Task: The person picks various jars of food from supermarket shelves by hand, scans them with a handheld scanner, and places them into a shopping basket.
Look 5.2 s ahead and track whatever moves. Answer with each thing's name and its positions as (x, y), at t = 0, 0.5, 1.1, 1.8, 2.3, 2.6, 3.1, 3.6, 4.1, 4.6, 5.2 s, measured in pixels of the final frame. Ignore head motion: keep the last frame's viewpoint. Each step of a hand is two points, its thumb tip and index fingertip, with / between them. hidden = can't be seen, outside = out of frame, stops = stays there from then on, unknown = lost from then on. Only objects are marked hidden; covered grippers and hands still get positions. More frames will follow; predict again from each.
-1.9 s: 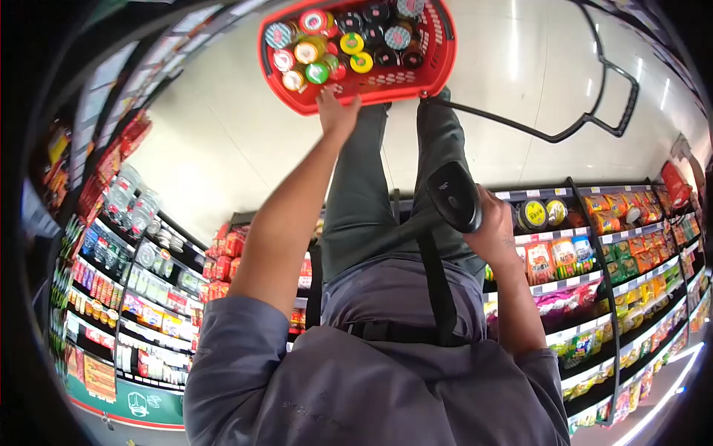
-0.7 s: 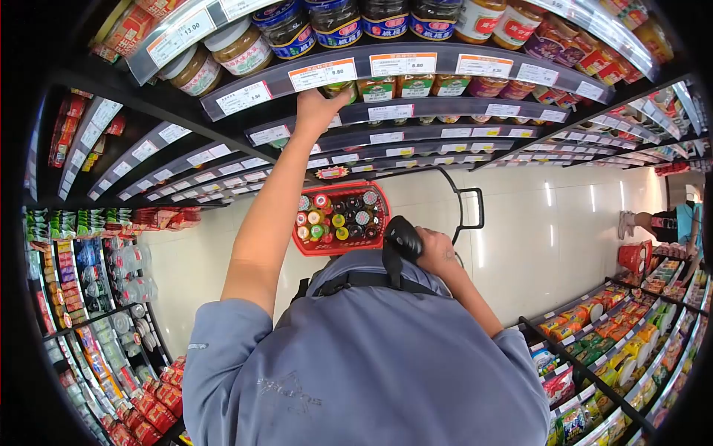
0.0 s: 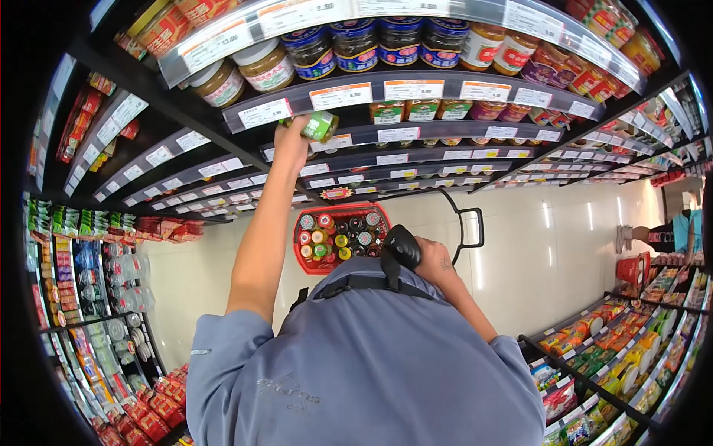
black handheld barcode scanner: (403, 246) (346, 243) (345, 254) (386, 255) (388, 269) (385, 267) (373, 277) (370, 270) (372, 273) (368, 276) (368, 282)
slim jar with light green lid: (315, 126) (308, 203) (305, 229) (324, 255) (321, 255) (320, 256) (318, 257) (320, 258) (325, 258) (331, 266) (331, 266)
left hand: (307, 115)/(304, 105) (299, 199)/(296, 182) (305, 226)/(297, 214) (331, 248)/(313, 250) (330, 247)/(314, 248) (328, 252)/(310, 253) (324, 251)/(307, 256) (325, 253)/(310, 255) (330, 255)/(316, 255) (325, 262)/(312, 259) (315, 280)/(304, 278)
right hand: (411, 257)/(412, 246) (349, 261)/(349, 243) (339, 268)/(344, 255) (380, 265)/(387, 257) (390, 276)/(391, 262) (382, 277)/(387, 266) (371, 284)/(373, 277) (369, 276)/(370, 268) (371, 278)/(370, 271) (366, 285)/(369, 274) (371, 291)/(370, 282)

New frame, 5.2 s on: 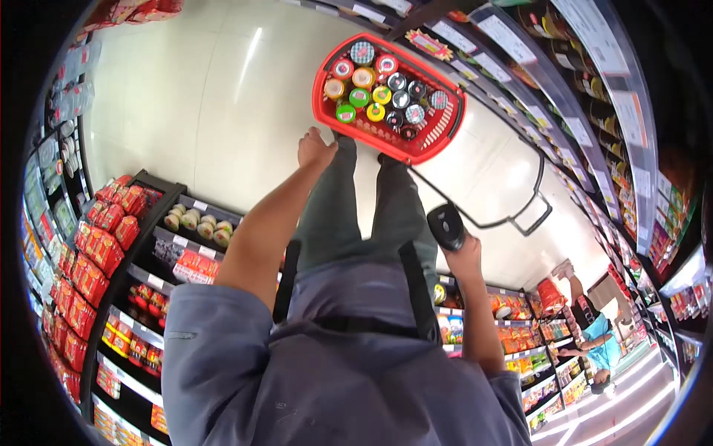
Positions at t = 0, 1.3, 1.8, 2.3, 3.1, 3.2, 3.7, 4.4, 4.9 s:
black handheld barcode scanner: (446, 226) (436, 213) (436, 215) (435, 213) (446, 234) (450, 233) (495, 241) (535, 257) (534, 253)
orange pickle jar with dark green lid: hidden hidden hidden hidden hidden hidden (684, 178) (691, 177) (682, 150)
left hand: (335, 145)/(316, 132) (355, 112)/(335, 101) (356, 117)/(340, 105) (357, 115)/(341, 101) (328, 173)/(315, 162) (325, 175)/(312, 163) (548, 224)/(554, 196) (698, 247)/(705, 191) unknown
right hand: (444, 244)/(449, 228) (432, 224)/(436, 212) (433, 227)/(437, 215) (431, 226)/(436, 216) (439, 251)/(446, 242) (444, 249)/(451, 241) (486, 257)/(496, 247) (526, 270)/(532, 261) (526, 266)/(532, 258)

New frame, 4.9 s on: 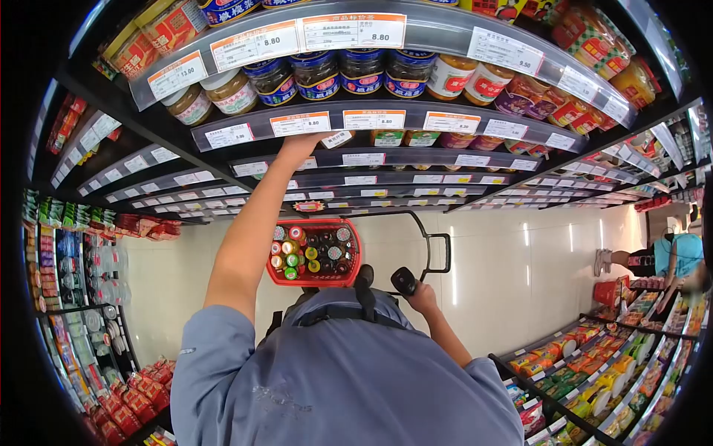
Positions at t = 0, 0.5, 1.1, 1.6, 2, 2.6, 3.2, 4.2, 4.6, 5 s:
black handheld barcode scanner: (403, 281) (392, 273) (327, 286) (265, 305) (246, 325) (272, 334) (305, 321) (347, 292) (363, 305) (371, 301)
orange pickle jar with dark green lid: (335, 138) (304, 221) (285, 279) (247, 285) (225, 295) (226, 292) (267, 305) (309, 265) stops
left hand: (336, 134)/(324, 125) (283, 227)/(307, 204) (245, 285)/(288, 253) (208, 285)/(247, 266) (194, 285)/(229, 279) (197, 293)/(237, 275) (263, 325)/(257, 284) (312, 270)/(302, 256) (322, 266)/(308, 259) (320, 267)/(305, 264)
right hand: (403, 293)/(409, 285) (391, 285)/(397, 274) (306, 308)/(309, 287) (245, 315)/(252, 295) (237, 329)/(237, 309) (268, 343)/(268, 324) (288, 334)/(302, 310) (337, 300)/(340, 292) (356, 314)/(356, 306) (364, 308)/(365, 302)

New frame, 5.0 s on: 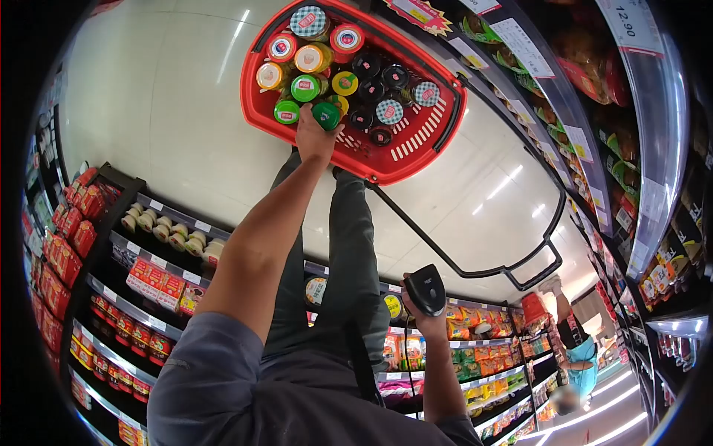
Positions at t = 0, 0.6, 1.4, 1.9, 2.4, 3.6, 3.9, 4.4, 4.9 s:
black handheld barcode scanner: (424, 290) (426, 290) (412, 294) (400, 290) (393, 289) (393, 274) (393, 272) (388, 270) (387, 267)
slim jar with light green lid: (287, 111) (287, 111) (287, 111) (289, 112) (293, 115) (271, 107) stops
jar with light green lid and red logo: (306, 87) (306, 87) (306, 87) (306, 87) (306, 87) (328, 94) (331, 92) (317, 87) (307, 88)
orange pickle jar with dark green lid: (325, 115) (327, 117) (313, 124) (305, 123) stops
left hand: (342, 126)/(312, 105) (337, 128)/(314, 113) (319, 145)/(302, 127) (296, 119)/(267, 99) (297, 129)/(278, 109) (343, 101)/(312, 89) (345, 104)/(318, 85) (332, 96)/(312, 88) (320, 98)/(297, 87)
right hand: (405, 297)/(410, 281) (405, 300)/(411, 282) (388, 304)/(395, 295) (379, 299)/(385, 286) (371, 300)/(379, 287) (369, 284)/(378, 272) (369, 284)/(378, 273) (363, 280)/(375, 267) (362, 279)/(377, 267)

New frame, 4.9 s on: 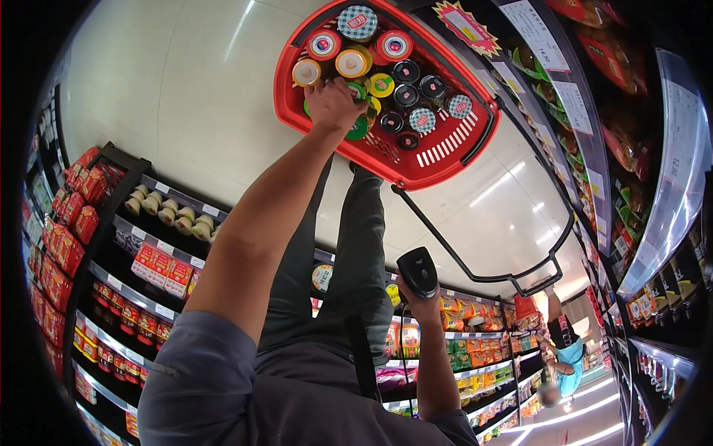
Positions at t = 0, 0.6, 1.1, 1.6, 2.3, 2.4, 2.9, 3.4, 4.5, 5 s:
black handheld barcode scanner: (418, 272) (418, 270) (420, 269) (421, 268) (417, 281) (415, 301) (421, 351) (487, 359) (529, 351) (522, 356)
jar with light green lid and red logo: (355, 93) (359, 93) (372, 98) (375, 98) (374, 81) stops
left hand: (365, 103)/(341, 88) (372, 103)/(343, 85) (381, 109)/(352, 83) (384, 111)/(357, 79) (370, 125)/(340, 95) (353, 135)/(321, 104) (265, 299)/(249, 276) unknown
right hand: (395, 283)/(407, 271) (397, 282)/(406, 272) (398, 281)/(409, 270) (405, 279)/(410, 269) (397, 294)/(403, 282) (395, 312)/(403, 302) (402, 362)/(405, 360) (466, 373)/(476, 360) (515, 360)/(512, 359) (509, 363)/(506, 363)

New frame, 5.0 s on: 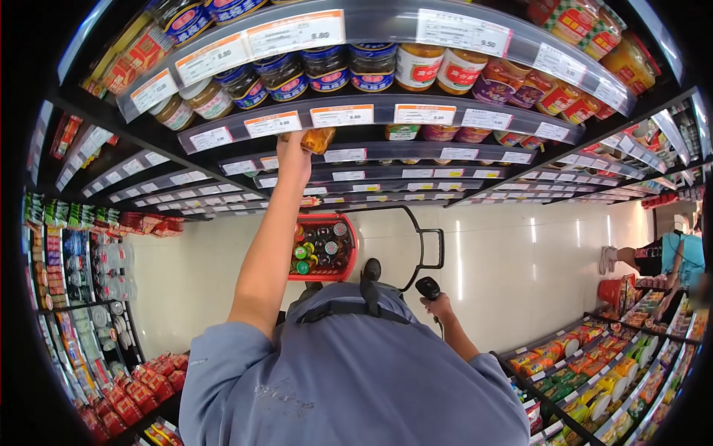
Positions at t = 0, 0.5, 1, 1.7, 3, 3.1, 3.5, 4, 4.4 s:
black handheld barcode scanner: (428, 289) (378, 278) (275, 311) (317, 313) (359, 310) (360, 310) (356, 308) (354, 304) (357, 318)
orange pickle jar with dark green lid: (315, 140) (263, 239) (250, 286) (296, 263) (325, 249) (325, 249) (326, 252) (325, 254) (317, 257)
left hand: (301, 124)/(296, 117) (232, 236)/(270, 219) (229, 276)/(254, 273) (296, 269)/(292, 251) (323, 251)/(322, 239) (323, 251)/(322, 239) (322, 253)/(322, 241) (321, 257)/(321, 244) (315, 269)/(313, 260)
right hand: (421, 299)/(427, 304) (372, 291)/(380, 287) (276, 320)/(277, 308) (316, 321)/(318, 310) (358, 315)/(360, 307) (357, 315)/(360, 307) (355, 313)/(357, 306) (352, 311)/(354, 303) (349, 324)/(354, 324)

